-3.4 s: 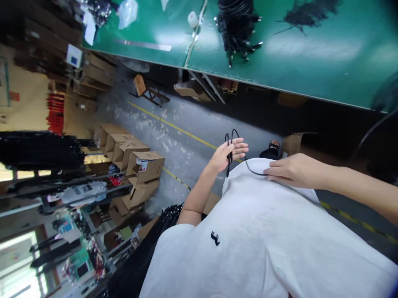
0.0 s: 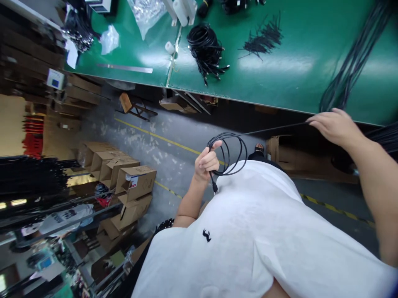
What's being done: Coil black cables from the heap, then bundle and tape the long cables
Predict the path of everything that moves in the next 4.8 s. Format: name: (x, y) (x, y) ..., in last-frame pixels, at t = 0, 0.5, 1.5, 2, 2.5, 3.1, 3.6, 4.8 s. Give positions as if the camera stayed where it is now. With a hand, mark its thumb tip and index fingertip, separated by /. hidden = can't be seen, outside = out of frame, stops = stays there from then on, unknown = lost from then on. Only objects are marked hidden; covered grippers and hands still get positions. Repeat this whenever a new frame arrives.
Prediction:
black cable: (228, 153) (181, 158) (205, 153) (231, 157) (215, 151) (243, 153) (244, 168) (233, 152)
left hand: (207, 147)/(218, 140) (165, 149)/(169, 138) (182, 145)/(184, 136) (238, 164)/(244, 168) (194, 141)/(204, 134) (253, 162)/(252, 168) (251, 183)/(256, 186) (223, 145)/(226, 156)
right hand: (309, 121)/(306, 121) (292, 165)/(285, 165) (297, 150)/(293, 151) (262, 149)/(259, 152) (291, 136)/(291, 134) (256, 160)/(255, 162) (242, 162)/(235, 154) (233, 140)/(230, 139)

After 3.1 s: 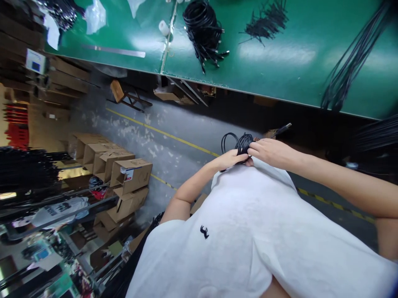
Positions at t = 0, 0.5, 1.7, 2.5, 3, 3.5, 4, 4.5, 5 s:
black cable: (241, 146) (242, 161) (231, 145) (250, 106) (232, 95) (260, 83) (241, 95) (239, 96) (246, 95)
black twist tie: hidden hidden hidden hidden (278, 42) (263, 94) (248, 99) hidden hidden
left hand: (251, 155)/(249, 161) (248, 175)/(252, 179) (221, 137)/(223, 148) (245, 99)/(243, 112) (235, 95)/(235, 107) (261, 82)/(263, 93) (251, 93)/(248, 104) (249, 101)/(247, 104) (257, 98)/(251, 103)
right hand: (253, 153)/(252, 155) (240, 155)/(232, 146) (231, 133)/(228, 131) (261, 90)/(257, 90) (281, 44)/(283, 39) (259, 97)/(261, 103) (249, 96)/(248, 100) (247, 101)/(243, 110) (253, 98)/(255, 100)

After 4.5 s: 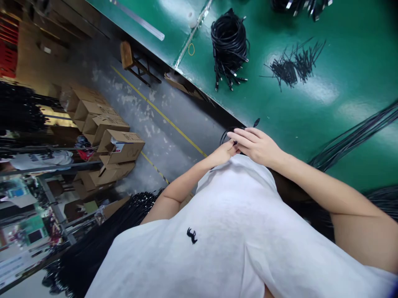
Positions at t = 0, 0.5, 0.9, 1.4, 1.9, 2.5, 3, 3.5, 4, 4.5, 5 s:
black cable: (235, 141) (241, 143) (237, 147) (250, 141) (247, 111) (241, 105) (263, 100) (275, 117) (284, 98) (270, 52) (226, 36)
black twist tie: hidden hidden hidden hidden hidden hidden hidden hidden (260, 101) (248, 63) hidden
left hand: (242, 148)/(240, 150) (250, 151)/(243, 152) (243, 137)/(244, 137) (239, 130)/(257, 115) (245, 121)/(248, 111) (247, 123)/(250, 113) (258, 128)/(263, 121) (266, 124)/(268, 123) (259, 97)/(263, 104) (247, 56)/(257, 56) (222, 55)/(220, 45)
right hand: (239, 151)/(234, 154) (245, 150)/(247, 149) (244, 135)/(249, 136) (243, 135)/(245, 135) (248, 118)/(251, 120) (256, 115)/(259, 116) (266, 116)/(267, 118) (266, 118)/(266, 122) (290, 105)/(293, 98) (285, 56)/(279, 68) (235, 53)/(235, 56)

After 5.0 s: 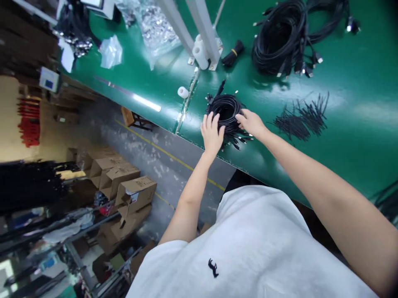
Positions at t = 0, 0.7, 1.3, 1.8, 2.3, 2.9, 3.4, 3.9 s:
black cable: hidden (344, 212) (352, 281) (290, 292) (273, 261) (245, 272) (260, 278) (249, 271)
left hand: (223, 124)/(218, 114) (244, 142)/(245, 127) (327, 289)/(328, 286) (243, 230)/(238, 234) (245, 244)/(244, 238) (226, 263)/(231, 249) (252, 278)/(252, 288) (254, 272)/(255, 263)
right hand: (235, 116)/(234, 116) (334, 219)/(338, 224) unknown

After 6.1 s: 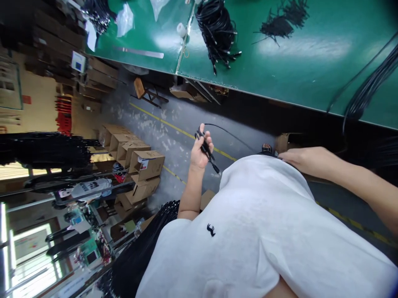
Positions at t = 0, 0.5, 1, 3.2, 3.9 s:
black cable: (206, 146) (245, 158) (221, 143) (235, 126) (258, 151)
left hand: (204, 137)/(203, 127) (234, 154)/(239, 162) (231, 137)/(233, 139) (213, 117)/(216, 120) (264, 156)/(265, 161)

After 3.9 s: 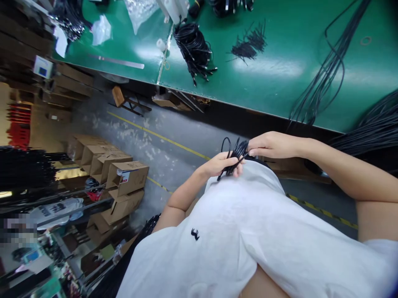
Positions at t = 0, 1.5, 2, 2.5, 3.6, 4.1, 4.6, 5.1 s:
black cable: (235, 154) (227, 171) (223, 171) (218, 156) (216, 100) (213, 107) (238, 88) (218, 98)
black twist tie: hidden hidden hidden hidden hidden (264, 56) (234, 97) (217, 108)
left hand: (240, 159)/(242, 163) (231, 176)/(236, 177) (220, 163)/(219, 169) (209, 149)/(205, 159) (212, 93)/(212, 108) (209, 102)/(214, 111) (232, 85)/(233, 97) (215, 106)/(218, 107)
right hand: (248, 154)/(252, 158) (231, 159)/(223, 159) (223, 156)/(221, 154) (216, 148)/(217, 144) (257, 71)/(259, 71) (264, 57)/(266, 59) (227, 93)/(228, 97) (215, 105)/(219, 110)

